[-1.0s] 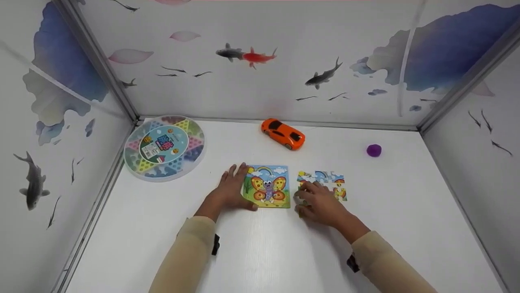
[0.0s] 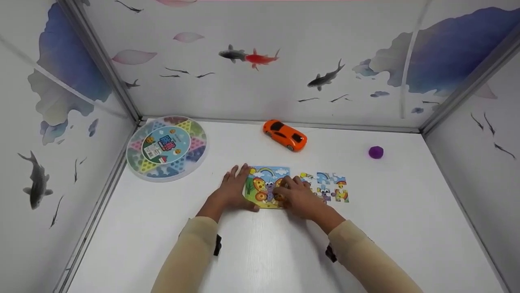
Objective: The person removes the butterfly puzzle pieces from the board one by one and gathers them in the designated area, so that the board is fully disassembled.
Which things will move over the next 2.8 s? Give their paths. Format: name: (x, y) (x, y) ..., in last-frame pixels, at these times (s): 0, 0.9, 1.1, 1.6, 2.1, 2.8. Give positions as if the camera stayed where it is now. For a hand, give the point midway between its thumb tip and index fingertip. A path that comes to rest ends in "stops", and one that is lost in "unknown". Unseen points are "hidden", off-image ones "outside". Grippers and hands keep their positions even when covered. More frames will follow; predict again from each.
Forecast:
butterfly puzzle corner piece with orange wing: (280, 199) (280, 198) (281, 197) (291, 196) (315, 201) (345, 213)
right hand: (279, 199) (279, 201) (280, 199) (290, 195) (314, 199) (343, 214)

